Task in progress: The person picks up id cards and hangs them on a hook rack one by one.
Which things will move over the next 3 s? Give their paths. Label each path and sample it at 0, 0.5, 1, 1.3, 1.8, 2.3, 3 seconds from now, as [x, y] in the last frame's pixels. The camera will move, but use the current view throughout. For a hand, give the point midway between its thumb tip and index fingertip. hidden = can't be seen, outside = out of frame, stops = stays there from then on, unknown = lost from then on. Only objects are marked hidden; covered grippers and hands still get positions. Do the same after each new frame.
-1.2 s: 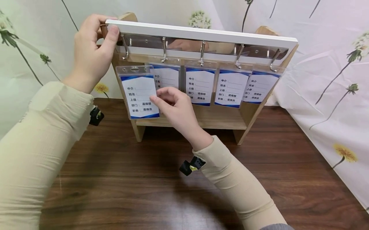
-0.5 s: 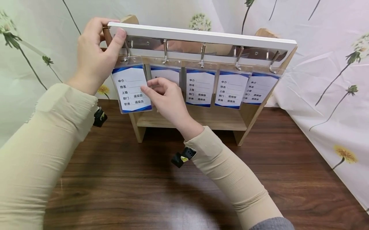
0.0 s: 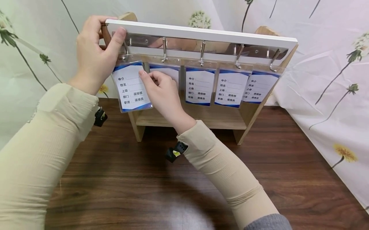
blue and white ID card in clear holder: [131, 86] [132, 86] [132, 86] [131, 86] [132, 84] [122, 84] [132, 82]
right hand: [133, 77] [129, 69] [129, 66] [128, 66] [130, 65] [123, 80] [135, 102]

